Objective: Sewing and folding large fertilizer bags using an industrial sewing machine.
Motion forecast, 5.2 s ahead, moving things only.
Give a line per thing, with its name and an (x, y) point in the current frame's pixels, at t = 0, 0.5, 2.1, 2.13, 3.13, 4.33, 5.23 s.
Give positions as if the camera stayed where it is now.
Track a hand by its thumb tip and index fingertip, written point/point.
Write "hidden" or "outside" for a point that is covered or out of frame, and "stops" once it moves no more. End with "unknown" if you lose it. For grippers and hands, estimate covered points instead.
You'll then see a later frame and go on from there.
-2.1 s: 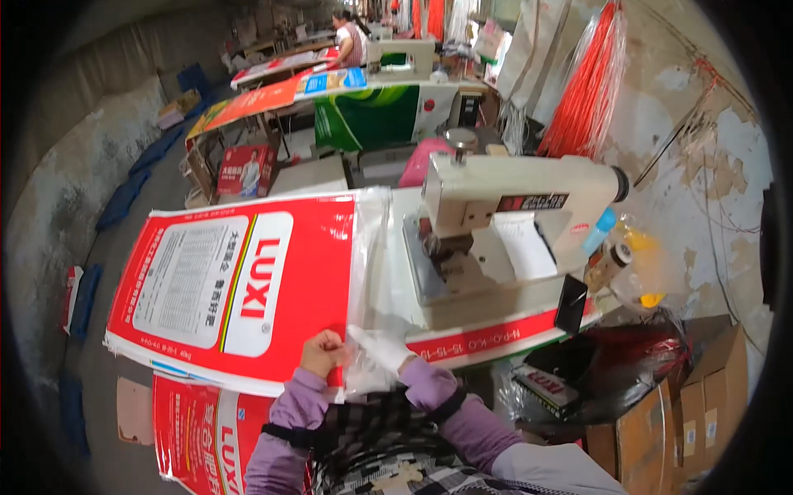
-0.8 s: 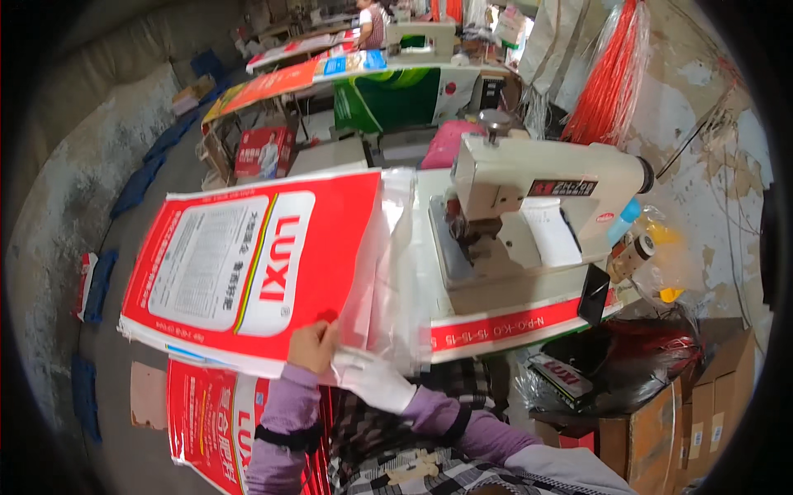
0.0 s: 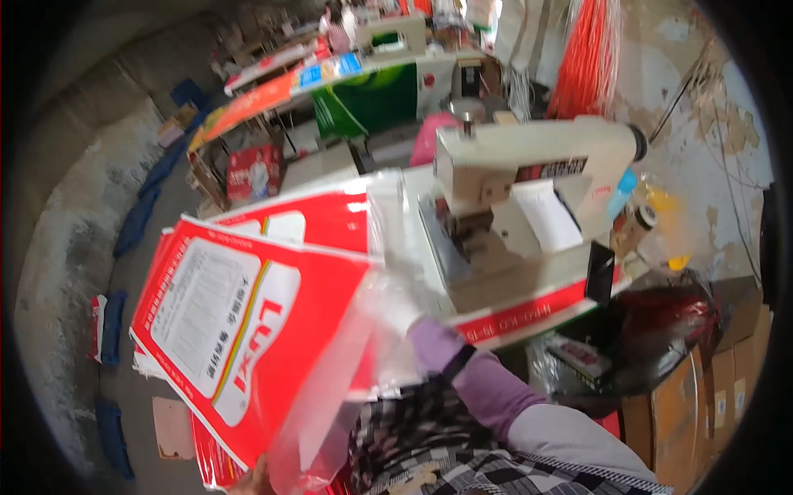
red and white LUXI fertilizer bag: (242, 332) (255, 323) (363, 338) (361, 336) (318, 214) (364, 315) (347, 268)
left hand: (270, 478)/(265, 458) (240, 460)/(240, 456) (419, 230)/(432, 231) (416, 231)/(427, 233) (332, 223)/(342, 206) (456, 409)/(449, 407) (464, 378)/(452, 371)
right hand: (369, 291)/(369, 288) (394, 281)/(389, 274) (507, 401)/(500, 391) (506, 402)/(499, 394) (446, 292)/(446, 266) (466, 382)/(463, 352) (445, 314)/(446, 310)

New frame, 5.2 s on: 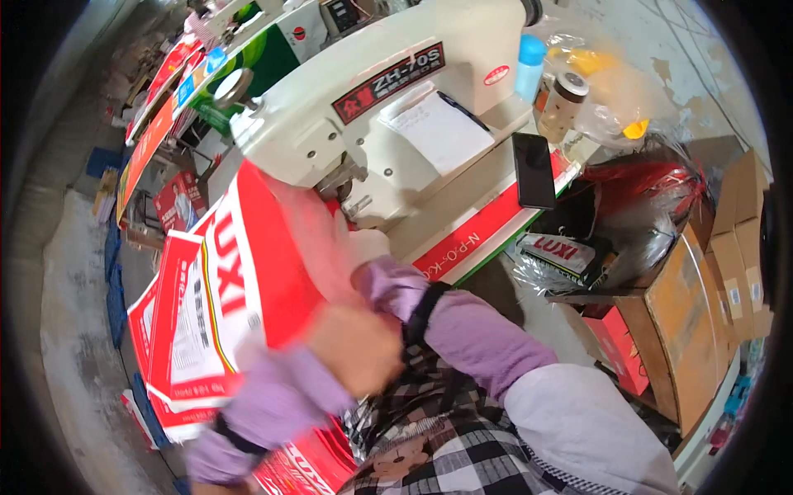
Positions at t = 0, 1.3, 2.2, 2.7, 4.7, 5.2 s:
red and white LUXI fertilizer bag: (235, 297) (249, 269) (191, 272) (195, 344) (201, 379) (199, 426)
left hand: (385, 361)/(373, 356) (160, 188)/(165, 178) (64, 314)/(77, 314) (401, 268)/(398, 238) (316, 463)/(326, 456) outside
right hand: (363, 285)/(362, 280) (356, 288)/(356, 269) (337, 346)/(329, 313) (380, 386)/(385, 380) (305, 394)/(300, 391) (287, 353)/(262, 345)

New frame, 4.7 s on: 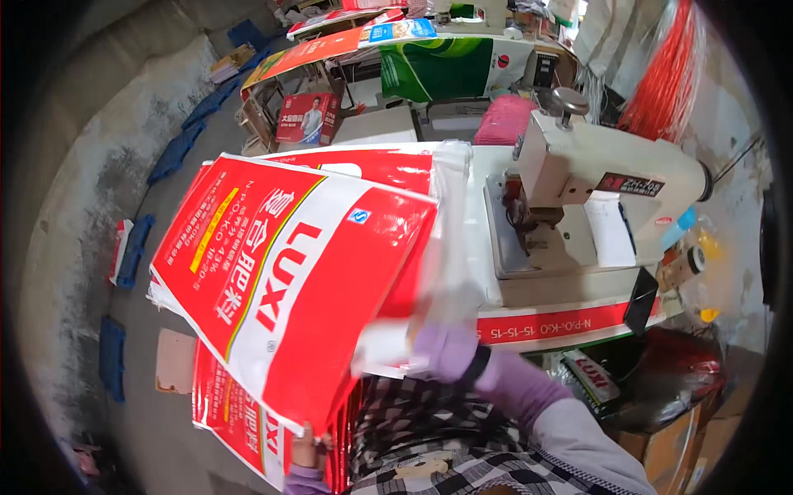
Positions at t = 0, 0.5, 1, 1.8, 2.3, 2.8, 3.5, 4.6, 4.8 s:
red and white LUXI fertilizer bag: (285, 270) (237, 311) (256, 404) (409, 424) stops
red and white LUXI fertilizer bag: (341, 167) (341, 167) (341, 167) (306, 233) (303, 230) (301, 226) (298, 272) (291, 223) (369, 273)
left hand: (301, 419)/(313, 418) (257, 468)/(262, 466) outside (425, 312)/(424, 313) (370, 304)/(373, 295) (371, 311)/(368, 322) (289, 435)/(284, 418) (237, 136)/(244, 127) (440, 180)/(460, 175)
right hand: (361, 355)/(353, 348) (392, 311)/(374, 286) (355, 352)/(352, 338) (456, 329)/(454, 325) (414, 320)/(427, 299) (381, 350)/(377, 340) (459, 239)/(468, 231) (419, 315)/(410, 300) (519, 379)/(530, 357)

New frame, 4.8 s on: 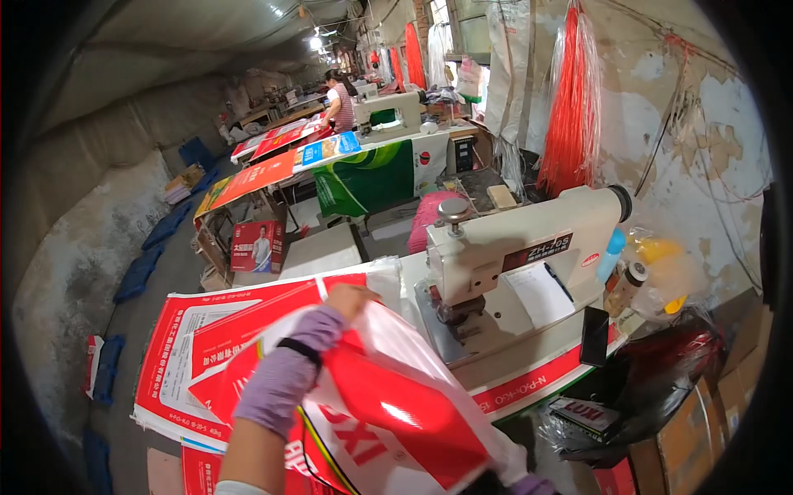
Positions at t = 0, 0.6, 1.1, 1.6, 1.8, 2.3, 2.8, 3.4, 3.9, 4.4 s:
red and white LUXI fertilizer bag: (322, 396) (340, 407) (324, 343) (285, 355) (293, 360) (299, 366) (288, 319) (295, 352) (309, 369) (301, 353)
left hand: (361, 306)/(377, 297) (417, 324)/(428, 326) (444, 435)/(438, 424) (411, 451)/(415, 454) (423, 473)/(432, 465) (432, 493)/(453, 491) (423, 393)/(411, 387) (410, 447)/(415, 440) (458, 479)/(452, 474) (436, 453)/(443, 430)
right hand: (483, 450)/(489, 429) (502, 478)/(501, 470) (480, 434)/(474, 418) (422, 401)/(410, 390) (458, 394)/(440, 387) (438, 428)/(456, 390) (437, 355)/(441, 332) (460, 436)/(450, 416) (455, 399)/(468, 373) (435, 374)/(449, 340)

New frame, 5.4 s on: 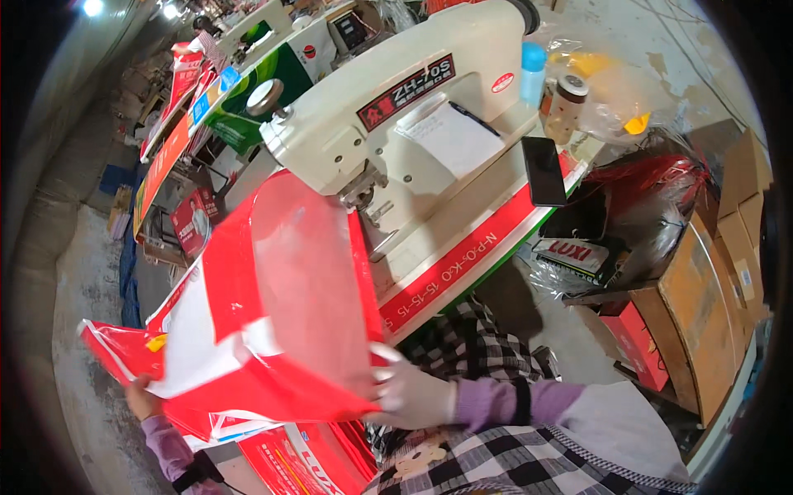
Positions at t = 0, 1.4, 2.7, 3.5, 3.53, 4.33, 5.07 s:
red and white LUXI fertilizer bag: (235, 322) (277, 344) (221, 303) (290, 491) outside (309, 458) (309, 458)
red and white LUXI fertilizer bag: (199, 402) (199, 402) (199, 402) (199, 402) (199, 402) (215, 344) (212, 337)
left hand: (145, 385)/(142, 375) (362, 268)/(363, 245) (191, 416)/(177, 400) outside outside (318, 399)/(307, 390) (271, 342)/(276, 337)
right hand: (366, 401)/(363, 384) (425, 402)/(443, 395) (314, 351)/(321, 350) (318, 423)/(302, 421) (327, 425)/(313, 424) (390, 446)/(393, 439) (335, 322)/(350, 321)

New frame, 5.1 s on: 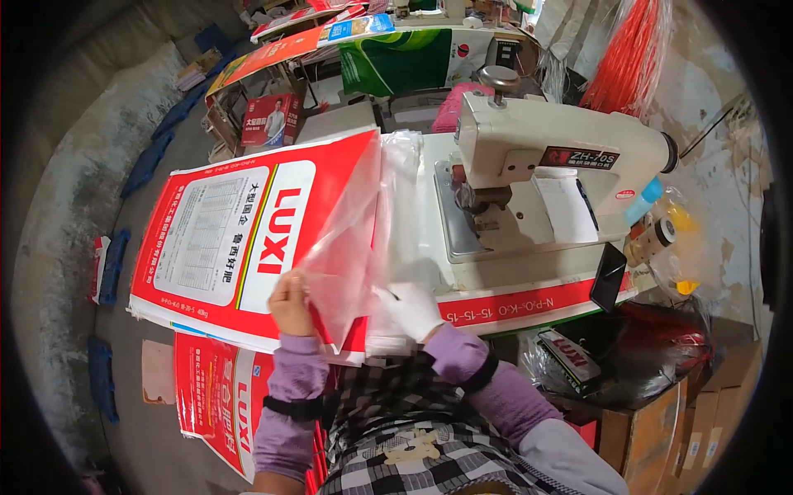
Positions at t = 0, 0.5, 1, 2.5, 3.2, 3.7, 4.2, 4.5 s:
red and white LUXI fertilizer bag: (258, 235) (251, 242) (255, 250) (228, 252) (341, 300) (341, 168) (315, 233) (322, 249)
left hand: (305, 276)/(313, 274) (348, 309)/(344, 297) (310, 365)/(307, 359) (169, 149)/(174, 136) (418, 198)/(428, 204) (383, 261)/(379, 239) (423, 377)/(433, 367) (390, 403)/(396, 395)
right hand: (378, 294)/(387, 300) (337, 305)/(338, 299) (333, 343)/(337, 344) (357, 323)/(351, 314) (484, 404)/(480, 392) (452, 271)/(450, 251) (466, 285)/(444, 268) (442, 342)/(451, 313)

